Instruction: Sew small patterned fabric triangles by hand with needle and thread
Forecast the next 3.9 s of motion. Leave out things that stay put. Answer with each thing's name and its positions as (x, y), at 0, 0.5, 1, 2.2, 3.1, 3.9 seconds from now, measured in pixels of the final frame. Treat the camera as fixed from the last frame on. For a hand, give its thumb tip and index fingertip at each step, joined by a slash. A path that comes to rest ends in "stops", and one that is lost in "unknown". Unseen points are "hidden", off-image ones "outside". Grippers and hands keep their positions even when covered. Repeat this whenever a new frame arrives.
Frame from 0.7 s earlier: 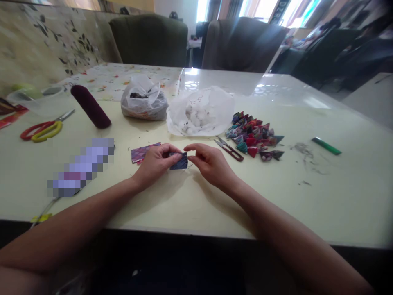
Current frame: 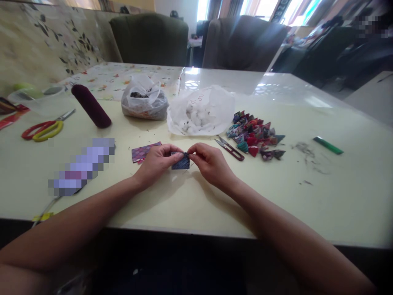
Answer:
blue patterned fabric piece: (181, 161) (181, 164) (182, 166) (181, 162) (175, 156) (180, 161)
sewing needle with thread: (187, 154) (187, 154) (187, 157) (199, 142) (309, 98) (210, 134)
left hand: (185, 154)/(184, 155) (185, 156)/(183, 157) (186, 159)/(183, 160) (184, 158)/(181, 160) (180, 151)/(174, 152) (182, 157)/(181, 158)
right hand: (191, 155)/(189, 159) (189, 156)/(188, 158) (186, 158)/(191, 162) (199, 145)/(202, 149) (309, 97)/(311, 102) (212, 133)/(213, 135)

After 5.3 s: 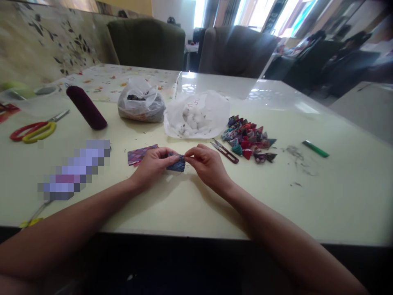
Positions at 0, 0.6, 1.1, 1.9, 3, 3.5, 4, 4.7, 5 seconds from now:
blue patterned fabric piece: (177, 164) (177, 164) (177, 164) (178, 165) (178, 168) (178, 169) (174, 162) (170, 156) (172, 157)
sewing needle with thread: (184, 157) (183, 157) (184, 157) (183, 157) (181, 159) (178, 162) (200, 146) (298, 103) (270, 110)
left hand: (182, 157)/(179, 158) (183, 157)/(179, 159) (182, 158)/(179, 159) (183, 157)/(179, 159) (184, 161)/(181, 163) (185, 166)/(180, 168) (178, 156)/(175, 158) (174, 150)/(169, 153) (175, 150)/(170, 153)
right hand: (185, 158)/(184, 161) (185, 157)/(185, 161) (185, 160)/(183, 158) (186, 159)/(185, 162) (182, 160)/(183, 161) (185, 161)/(180, 167) (199, 147)/(200, 148) (303, 104)/(297, 106) (270, 110)/(270, 113)

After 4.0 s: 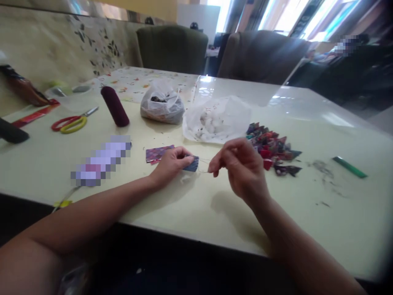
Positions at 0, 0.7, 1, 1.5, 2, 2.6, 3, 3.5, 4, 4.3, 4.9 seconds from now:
sewing needle with thread: (223, 151) (340, 115) (303, 120) (203, 159) (203, 158) (202, 158) stops
left hand: (196, 158)/(192, 160) (192, 153)/(186, 155) (193, 153)/(187, 155) (200, 159)/(195, 160) (197, 157)/(195, 158) (198, 158)/(196, 159) (199, 159)/(195, 160) (200, 159)/(197, 160) (200, 158)/(196, 161) (200, 160)/(196, 163) (201, 163)/(196, 166)
right hand: (222, 152)/(223, 153) (345, 116)/(338, 119) (303, 120)/(303, 124) (203, 159)/(206, 165) (204, 160)/(205, 165) (204, 160)/(202, 162) (205, 161)/(201, 164) (204, 161)/(202, 165) (204, 161)/(201, 162) stops

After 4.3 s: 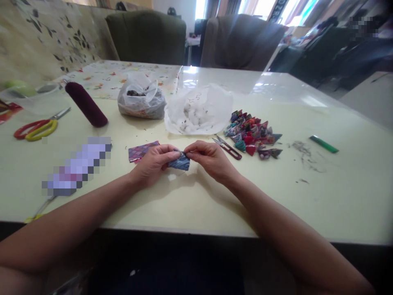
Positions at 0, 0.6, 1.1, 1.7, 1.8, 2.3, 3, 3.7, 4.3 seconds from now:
blue patterned fabric piece: (181, 161) (181, 163) (181, 167) (177, 157) (176, 155) (175, 153) (178, 157) stops
sewing needle with thread: (183, 152) (183, 153) (177, 156) (260, 103) (270, 99) (318, 90) (185, 152) (186, 152) (195, 145)
left hand: (182, 153)/(180, 157) (184, 156)/(180, 160) (184, 161)/(182, 166) (180, 150)/(175, 153) (179, 149)/(174, 153) (177, 149)/(172, 152) (181, 150)/(177, 153) (182, 151)/(179, 154) (180, 149)/(176, 151)
right hand: (186, 154)/(184, 156) (186, 155)/(183, 154) (183, 158)/(179, 167) (258, 101)/(254, 102) (265, 100)/(265, 101) (317, 95)/(301, 88) (187, 152)/(187, 158) (189, 154)/(188, 158) (195, 145)/(196, 150)

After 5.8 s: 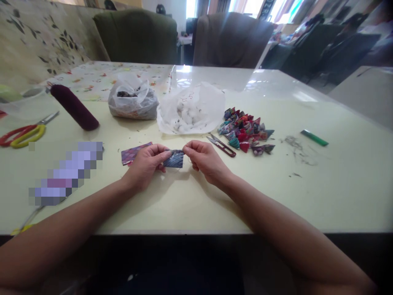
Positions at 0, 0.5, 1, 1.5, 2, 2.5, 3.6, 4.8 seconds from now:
blue patterned fabric piece: (174, 159) (174, 160) (174, 160) (173, 160) (173, 161) (174, 161) (173, 161) (173, 168)
sewing needle with thread: (183, 150) (178, 153) (179, 153) (178, 154) (178, 154) (178, 154) (178, 153) (170, 159)
left hand: (175, 152)/(169, 156) (175, 153)/(173, 155) (175, 153)/(172, 155) (175, 154)/(172, 156) (174, 154)/(172, 156) (176, 153)/(171, 157) (173, 152)/(171, 156) (177, 164)/(172, 165)
right hand: (183, 146)/(186, 153) (181, 154)/(181, 160) (183, 154)/(182, 159) (182, 157)/(176, 156) (183, 156)/(177, 157) (183, 156)/(177, 157) (180, 155)/(178, 156) (176, 158)/(175, 169)

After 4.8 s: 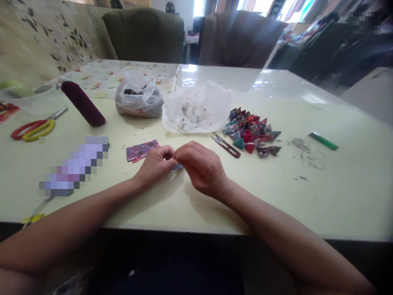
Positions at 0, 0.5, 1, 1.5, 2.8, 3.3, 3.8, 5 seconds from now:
blue patterned fabric piece: (177, 166) (176, 156) (175, 153) (178, 157) (178, 159) (179, 160) (179, 160) (177, 162)
sewing needle with thread: (175, 157) (263, 97) (300, 90) (186, 147) (183, 153) (183, 153) (183, 152) (179, 154)
left hand: (181, 162)/(176, 162) (176, 149)/(170, 152) (175, 149)/(169, 152) (179, 151)/(174, 152) (179, 153)/(176, 154) (180, 152)/(176, 154) (179, 151)/(177, 153) (182, 155)/(177, 158)
right hand: (181, 156)/(179, 167) (261, 95)/(255, 98) (300, 91)/(297, 95) (188, 147)/(189, 152) (187, 155)/(180, 156) (187, 155)/(182, 157) (187, 154)/(183, 156) (185, 153)/(181, 155)

